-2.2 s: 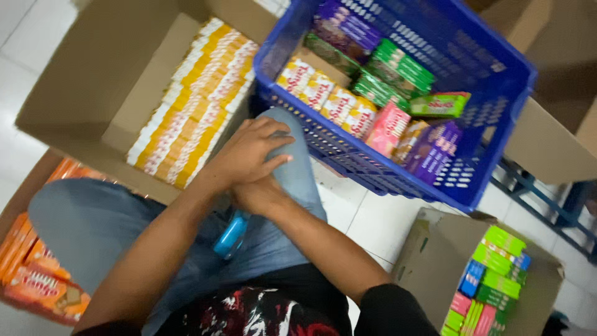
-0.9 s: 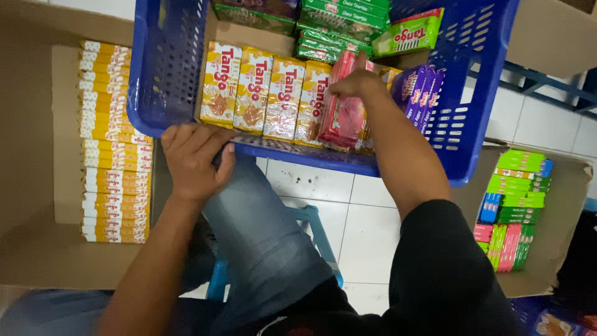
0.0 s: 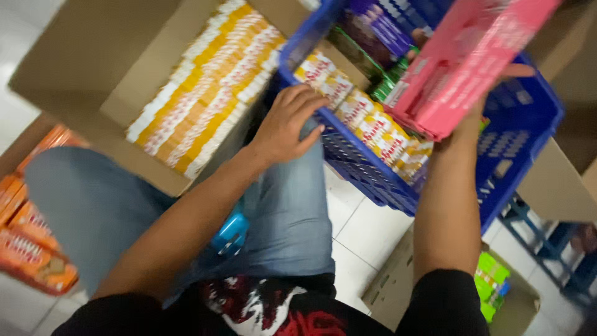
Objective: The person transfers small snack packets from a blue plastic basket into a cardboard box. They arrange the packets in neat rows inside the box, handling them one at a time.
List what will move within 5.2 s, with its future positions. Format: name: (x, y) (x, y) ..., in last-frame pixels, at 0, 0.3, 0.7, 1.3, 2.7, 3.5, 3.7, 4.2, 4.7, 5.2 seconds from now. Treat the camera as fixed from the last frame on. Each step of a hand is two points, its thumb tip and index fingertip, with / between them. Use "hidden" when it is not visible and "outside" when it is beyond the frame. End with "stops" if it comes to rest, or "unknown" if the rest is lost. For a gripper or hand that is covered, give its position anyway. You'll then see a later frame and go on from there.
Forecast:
stack of pink wafer packets: (466, 61) (294, 22) (108, 64) (126, 88) (128, 90) (117, 84) (130, 88) (134, 93) (135, 94) (141, 93)
left hand: (319, 128)/(325, 103) (84, 117)/(66, 100) (73, 133)/(12, 105) (72, 126)/(24, 103) (72, 128)/(28, 105) (66, 124)/(25, 102) (67, 122)/(24, 98) (65, 123)/(27, 102) (63, 122)/(25, 101) (70, 124)/(29, 102)
right hand: (508, 71)/(456, 28) (294, 70)/(242, 7) (126, 92)/(67, 66) (130, 104)/(99, 87) (120, 90)/(99, 78) (123, 87)/(96, 78) (115, 83)/(99, 80) (124, 90)/(107, 91) (115, 105)/(102, 94) (131, 115)/(107, 90)

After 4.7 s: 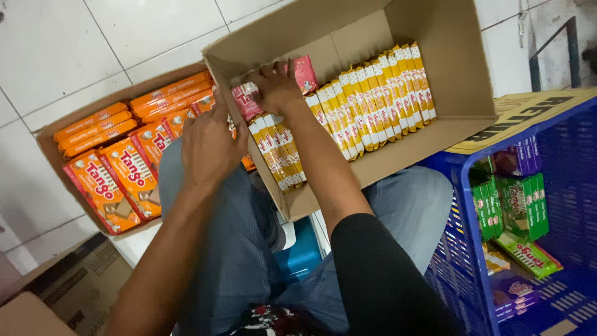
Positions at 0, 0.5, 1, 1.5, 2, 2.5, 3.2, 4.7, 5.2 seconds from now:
stack of pink wafer packets: (273, 88) (276, 86) (280, 91) (288, 98) (306, 113) (306, 113) (297, 97) (272, 96) (276, 93)
stack of purple wafer packets: (513, 296) (513, 296) (513, 296) (513, 296) (513, 296) (500, 300) outside (267, 64) (268, 60)
left hand: (241, 122)/(218, 87) (244, 124)/(219, 88) (244, 127)/(220, 90) (252, 125)/(233, 103) (486, 279)/(500, 271) (510, 285)/(500, 274) (326, 154)/(322, 132) (278, 129)/(269, 110) (276, 124)/(267, 108)
right hand: (256, 95)/(249, 77) (261, 106)/(253, 73) (257, 114)/(256, 88) (295, 138)/(288, 105) (520, 261)/(537, 256) (497, 298)/(525, 316) outside (273, 78)/(254, 60) (266, 73)/(251, 55)

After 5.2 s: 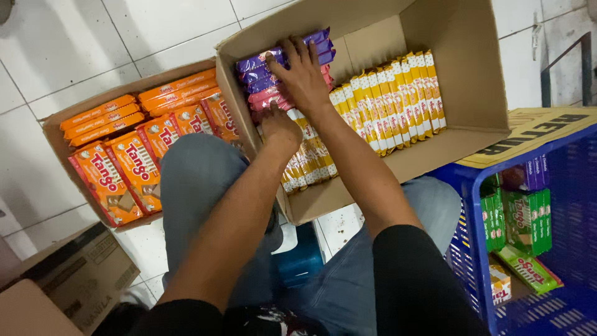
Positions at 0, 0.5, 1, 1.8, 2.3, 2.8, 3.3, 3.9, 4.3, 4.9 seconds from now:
stack of pink wafer packets: (287, 93) (290, 90) (290, 93) (291, 90) (292, 89) (291, 94) (285, 86) (287, 73) (291, 72) (295, 72)
stack of purple wafer packets: (285, 62) (284, 60) (282, 63) (368, 39) (375, 50) stops
left hand: (287, 125)/(279, 109) (293, 134)/(291, 111) (294, 134)/(284, 113) (287, 123)/(279, 108) (292, 128)/(281, 102) (271, 49)/(278, 30) (261, 59)/(257, 30) (265, 60)/(258, 29) (261, 64)/(258, 30) (257, 42)/(263, 32)
right hand: (282, 74)/(268, 55) (261, 88)/(253, 59) (260, 90)/(249, 60) (355, 67)/(360, 29) (368, 71)/(360, 39) (299, 100)/(290, 79) (287, 101)/(273, 77) (295, 76)/(272, 64) (311, 88)/(289, 59) (345, 58)/(352, 45)

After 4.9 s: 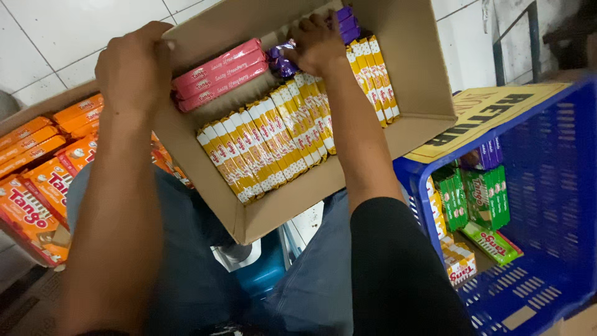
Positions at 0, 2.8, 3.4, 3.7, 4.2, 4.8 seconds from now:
stack of pink wafer packets: (220, 75) (239, 101) (211, 117) (208, 120) (209, 119) (216, 118)
stack of purple wafer packets: (313, 42) (265, 46) (219, 62) (218, 65) (220, 67) (222, 76)
left hand: (163, 46)/(173, 32) (250, 118)/(244, 103) (260, 108)/(245, 97) (253, 100)/(253, 98) (263, 111)/(251, 99) (286, 139)/(262, 108)
right hand: (283, 50)/(290, 35) (280, 64)/(260, 29) (234, 88)/(194, 50) (229, 84)/(189, 54) (228, 91)/(191, 56) (232, 97)/(200, 68)

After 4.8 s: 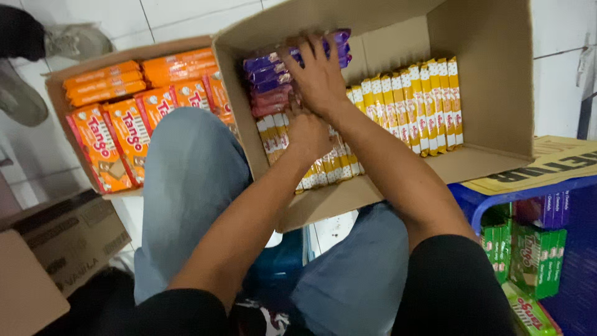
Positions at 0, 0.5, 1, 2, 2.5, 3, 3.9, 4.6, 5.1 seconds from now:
stack of pink wafer packets: (280, 97) (292, 93) (292, 91) (292, 91) (292, 91) (304, 86) (300, 93) hidden hidden
stack of purple wafer packets: (297, 60) (291, 58) (289, 54) (292, 58) (350, 52) (414, 67) (387, 83) (291, 84) (292, 92)
left hand: (336, 137)/(322, 101) (337, 132)/(328, 104) (342, 149)/(315, 109) (245, 29)/(264, 6) (270, 22)/(280, 8) (291, 112)/(294, 106) (280, 81)/(281, 76) (245, 37)/(243, 36) (247, 43)/(249, 41)
right hand: (298, 82)/(279, 47) (290, 72)/(272, 41) (273, 90)/(246, 78) (280, 83)/(275, 43) (348, 79)/(357, 30) (420, 57)/(445, 29) (396, 73)/(395, 51) (270, 74)/(266, 74) (265, 107)/(264, 76)

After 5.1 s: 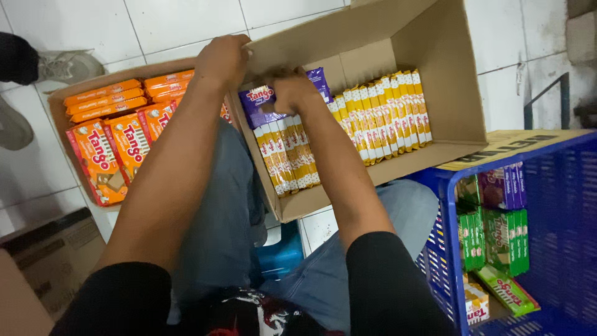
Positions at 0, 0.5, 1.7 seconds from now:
stack of purple wafer packets: (285, 97) (294, 85) (286, 96)
left hand: (247, 55)/(248, 55) (247, 54)/(247, 54) (257, 55)/(255, 34)
right hand: (262, 110)/(259, 85) (286, 107)/(273, 68) (275, 131)/(262, 95)

